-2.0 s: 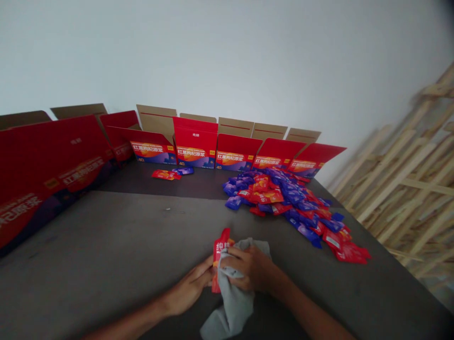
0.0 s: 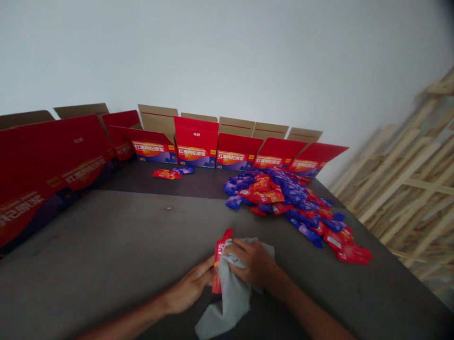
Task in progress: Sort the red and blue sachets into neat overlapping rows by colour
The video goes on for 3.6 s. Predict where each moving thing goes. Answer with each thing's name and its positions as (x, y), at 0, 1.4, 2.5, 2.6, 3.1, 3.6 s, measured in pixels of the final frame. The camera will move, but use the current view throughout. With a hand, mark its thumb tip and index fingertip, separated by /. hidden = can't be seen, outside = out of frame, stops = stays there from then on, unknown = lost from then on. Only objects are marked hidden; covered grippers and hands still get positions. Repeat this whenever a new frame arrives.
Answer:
grey cloth: (234, 295) (227, 282) (230, 303) (230, 305) (229, 301) (228, 293)
red sachet: (220, 258) (211, 266) (217, 257) (217, 257) (217, 257) (215, 264)
left hand: (221, 267)/(232, 253) (214, 258)/(222, 259) (217, 255)/(225, 244) (216, 254)/(225, 243) (218, 254)/(226, 243) (221, 258)/(230, 246)
right hand: (228, 264)/(224, 255) (234, 253)/(230, 247) (222, 287)/(215, 275) (221, 290)/(214, 276) (222, 281)/(215, 269) (227, 258)/(221, 250)

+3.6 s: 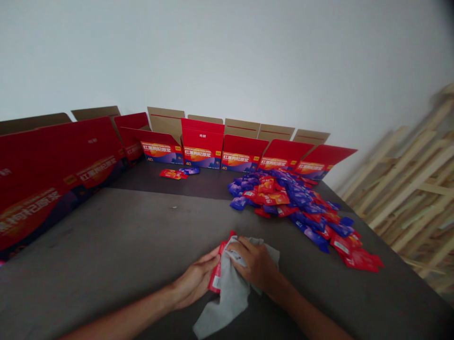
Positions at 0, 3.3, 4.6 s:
grey cloth: (231, 293) (234, 290) (228, 281)
red sachet: (173, 174) (170, 180) (234, 236)
left hand: (225, 257)/(233, 246) (180, 181)/(170, 178) (230, 245)/(239, 250)
right hand: (230, 258)/(225, 250) (223, 280)/(219, 264) (233, 255)/(228, 246)

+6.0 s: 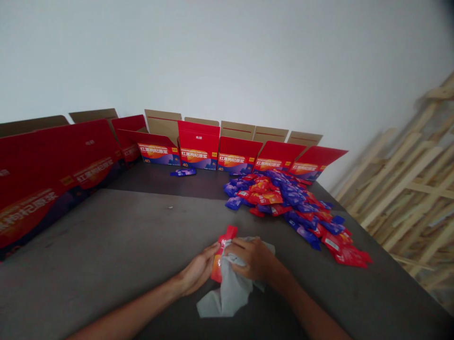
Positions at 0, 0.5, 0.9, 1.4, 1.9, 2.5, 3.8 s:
grey cloth: (233, 286) (230, 274) (232, 287) (231, 283) (224, 281) (225, 289) (223, 291)
red sachet: (222, 252) (219, 255) (221, 251) (220, 253) (211, 249) (213, 263) (213, 266)
left hand: (223, 245)/(233, 246) (226, 246)/(233, 247) (224, 245)/(233, 246) (224, 246)/(232, 246) (215, 237)/(220, 232) (214, 239)/(235, 254) (218, 243)/(230, 252)
right hand: (231, 264)/(226, 256) (236, 246)/(231, 239) (231, 264)/(225, 255) (231, 258)/(225, 250) (230, 261)/(227, 253) (225, 256)/(222, 250) (224, 257)/(221, 251)

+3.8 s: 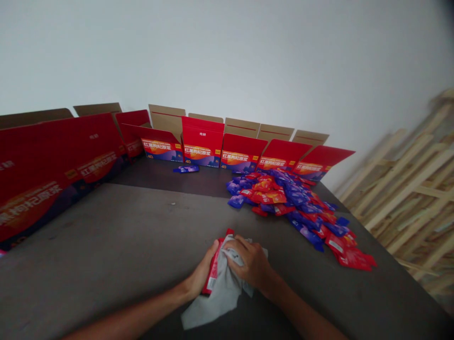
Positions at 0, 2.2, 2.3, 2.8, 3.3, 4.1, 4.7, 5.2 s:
grey cloth: (224, 289) (226, 283) (226, 284) (226, 282) (225, 285) (220, 286) (227, 295) (232, 300)
blue sachet: (187, 169) hidden (194, 172) (199, 179) (203, 193) (216, 246) (213, 264) (213, 266)
right hand: (226, 255)/(223, 249) (219, 272)/(216, 259) (220, 271)/(217, 259) (220, 270)/(217, 258) (221, 268)/(217, 257) (223, 259)/(219, 252) (224, 268)/(219, 259) (225, 279)/(218, 269)

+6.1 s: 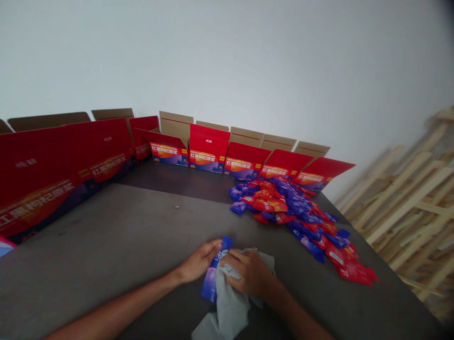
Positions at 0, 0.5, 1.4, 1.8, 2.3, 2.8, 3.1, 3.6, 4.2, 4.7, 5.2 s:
grey cloth: (231, 302) (226, 285) (224, 297) (225, 310) (226, 308) (224, 298) (226, 313) (230, 306) (231, 306) (229, 295) (228, 306)
blue sachet: (214, 270) (214, 262) (208, 283) (211, 272) (210, 273) (209, 276) (211, 271) (212, 271) (212, 270) (212, 269) (209, 257)
left hand: (225, 245)/(228, 254) (220, 237)/(221, 240) (222, 242)/(229, 251) (217, 240)/(230, 247) (219, 239)/(230, 251) (221, 239)/(228, 257) (219, 237)/(229, 246) (220, 238)/(230, 247) (219, 236)/(229, 247) (219, 235)/(225, 251) (208, 225)/(219, 237)
right hand: (226, 276)/(221, 266) (235, 254)/(232, 251) (223, 264)/(220, 255) (216, 297)/(211, 282) (219, 285)/(214, 273) (225, 263)/(221, 254) (217, 293)/(212, 279) (225, 280)/(219, 270) (225, 278)/(220, 268) (227, 263)/(222, 254) (220, 280)/(214, 270)

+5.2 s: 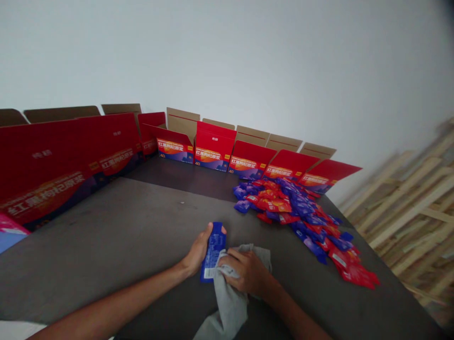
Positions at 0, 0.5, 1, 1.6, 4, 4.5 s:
grey cloth: (231, 300) (239, 289) (239, 289) (244, 288) hidden hidden
blue sachet: (214, 252) (220, 243) (245, 231) hidden hidden hidden
left hand: (214, 221)/(223, 233) (215, 222)/(226, 227) (223, 244)/(227, 216) (240, 297)/(256, 270) (126, 276)/(146, 262) (173, 274)/(191, 263)
right hand: (223, 276)/(218, 266) (238, 246)/(231, 239) (252, 232)/(244, 242) (278, 193)/(275, 183) (280, 213)/(272, 202) (279, 210)/(272, 202)

